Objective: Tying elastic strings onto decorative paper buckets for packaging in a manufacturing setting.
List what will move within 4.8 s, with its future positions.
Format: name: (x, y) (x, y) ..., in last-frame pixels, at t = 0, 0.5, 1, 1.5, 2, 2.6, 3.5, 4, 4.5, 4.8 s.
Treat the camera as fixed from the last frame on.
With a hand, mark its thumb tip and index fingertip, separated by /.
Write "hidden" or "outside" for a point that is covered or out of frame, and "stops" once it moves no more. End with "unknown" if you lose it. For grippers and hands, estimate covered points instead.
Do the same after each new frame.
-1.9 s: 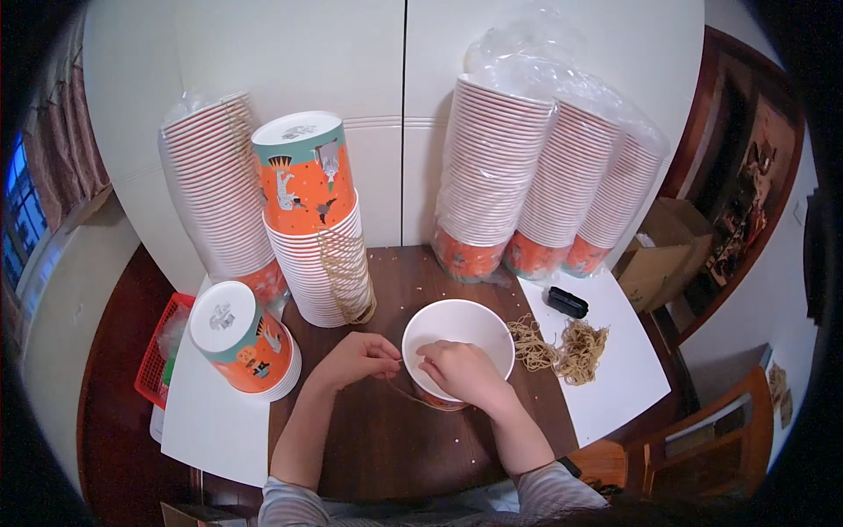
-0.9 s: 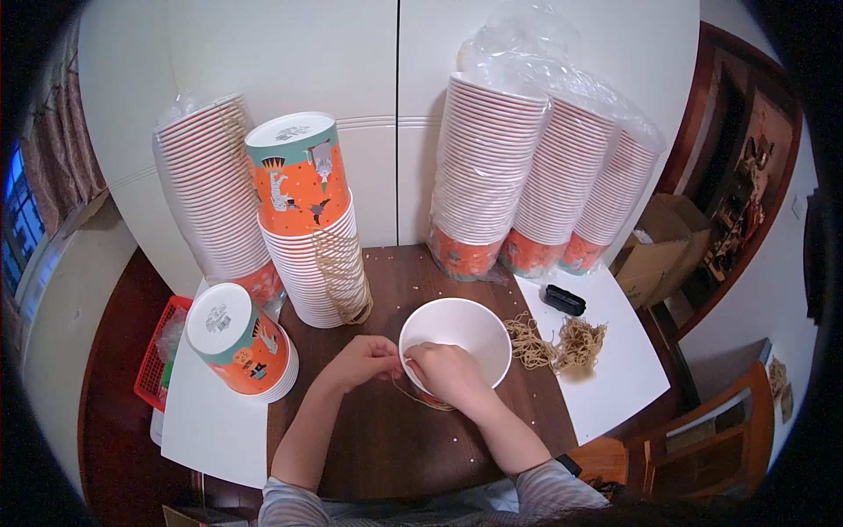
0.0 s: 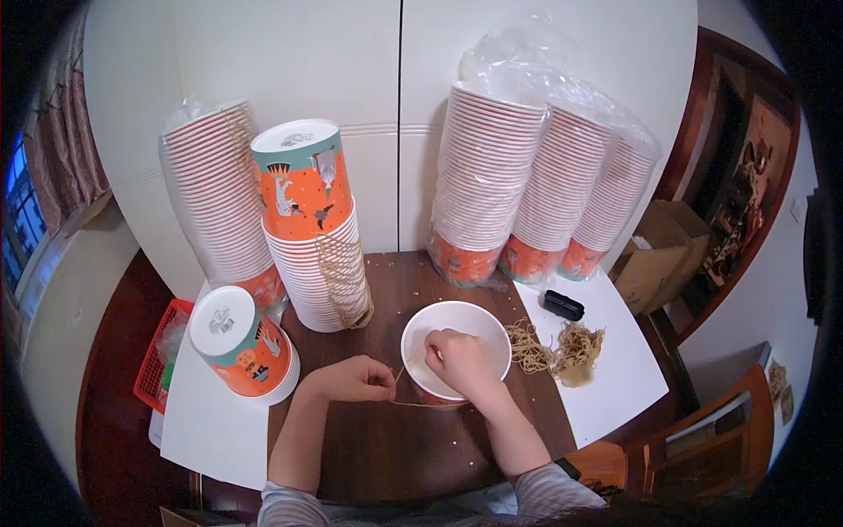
tan elastic string: (416, 403) (413, 373) (416, 363) (415, 357) (431, 351) (417, 351) (412, 352) (405, 356) (403, 354) (413, 365)
left hand: (390, 398)/(389, 397) (402, 384)/(419, 356) (395, 356)/(408, 334) (408, 363)/(409, 353) (406, 358)/(404, 354) (409, 360)/(407, 355) (410, 359)/(410, 355) (398, 353)/(402, 353) (397, 351)/(399, 350) (405, 363)/(403, 359)
right hand: (432, 349)/(437, 349) (425, 357)/(429, 358) (424, 362)/(423, 360) (422, 357)/(421, 353) (453, 363)/(445, 341) (416, 360)/(416, 350) (415, 349)/(415, 344) (410, 363)/(412, 356) (410, 357)/(415, 355) (417, 360)/(416, 360)

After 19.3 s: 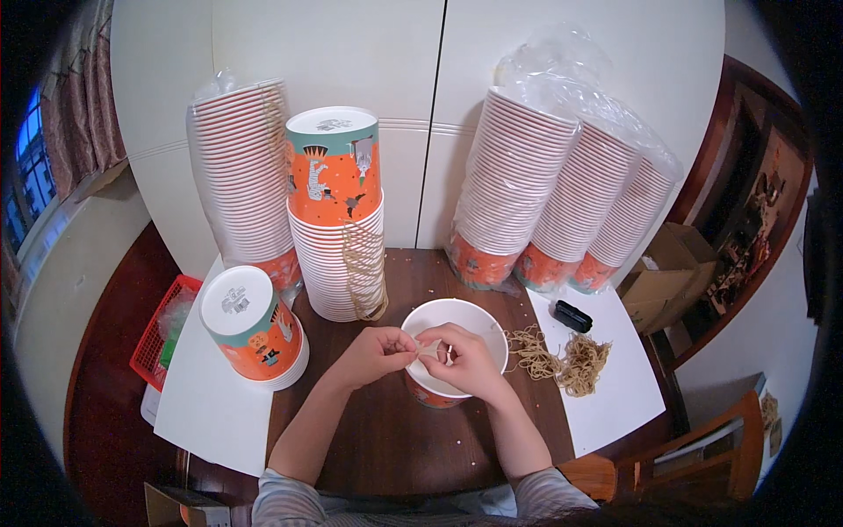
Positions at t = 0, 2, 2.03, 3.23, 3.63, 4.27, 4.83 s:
orange paper bucket: (453, 353) (452, 349) (452, 349) (454, 351) (447, 356) (435, 366) (434, 369)
tan elastic string: (424, 348) (421, 349) (422, 350) (425, 354) (425, 364) (420, 423) (415, 419)
left hand: (415, 356)/(415, 353) (416, 356)/(410, 360) (416, 356)/(409, 360) (417, 360)/(410, 356) (397, 370)/(393, 363) (407, 427)/(406, 420) (418, 427)/(425, 423)
right hand: (425, 355)/(424, 342) (430, 348)/(431, 345) (430, 348)/(431, 345) (434, 350)/(442, 339) (454, 362)/(459, 354) (439, 447)/(432, 439) (432, 444)/(427, 438)

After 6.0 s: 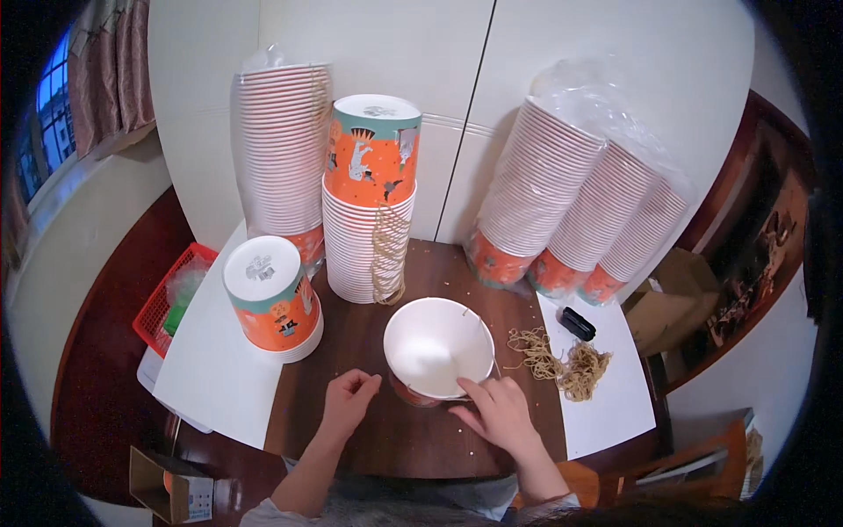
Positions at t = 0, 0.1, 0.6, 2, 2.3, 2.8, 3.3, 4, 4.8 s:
orange paper bucket: (439, 350) (437, 350) (440, 289) (380, 143) (376, 138) (373, 137) (373, 139) (371, 143) (376, 146)
tan elastic string: (428, 402) (428, 402) hidden hidden hidden (393, 190) (392, 190) (390, 206) (392, 217)
left hand: (379, 379)/(377, 389) (372, 376)/(369, 387) (368, 351)/(362, 341) (389, 379)/(386, 376) (388, 380)/(385, 377) (389, 378)/(385, 374) (389, 378)/(385, 374) (388, 377)/(385, 374) (369, 362)/(367, 355)
right hand: (459, 410)/(461, 386) (459, 399)/(459, 378) (511, 229)/(497, 236) (408, 149)/(404, 155) (416, 113)/(430, 96) (396, 126)/(418, 101) (397, 129)/(417, 106) (394, 135)/(415, 111) (406, 311)/(412, 293)

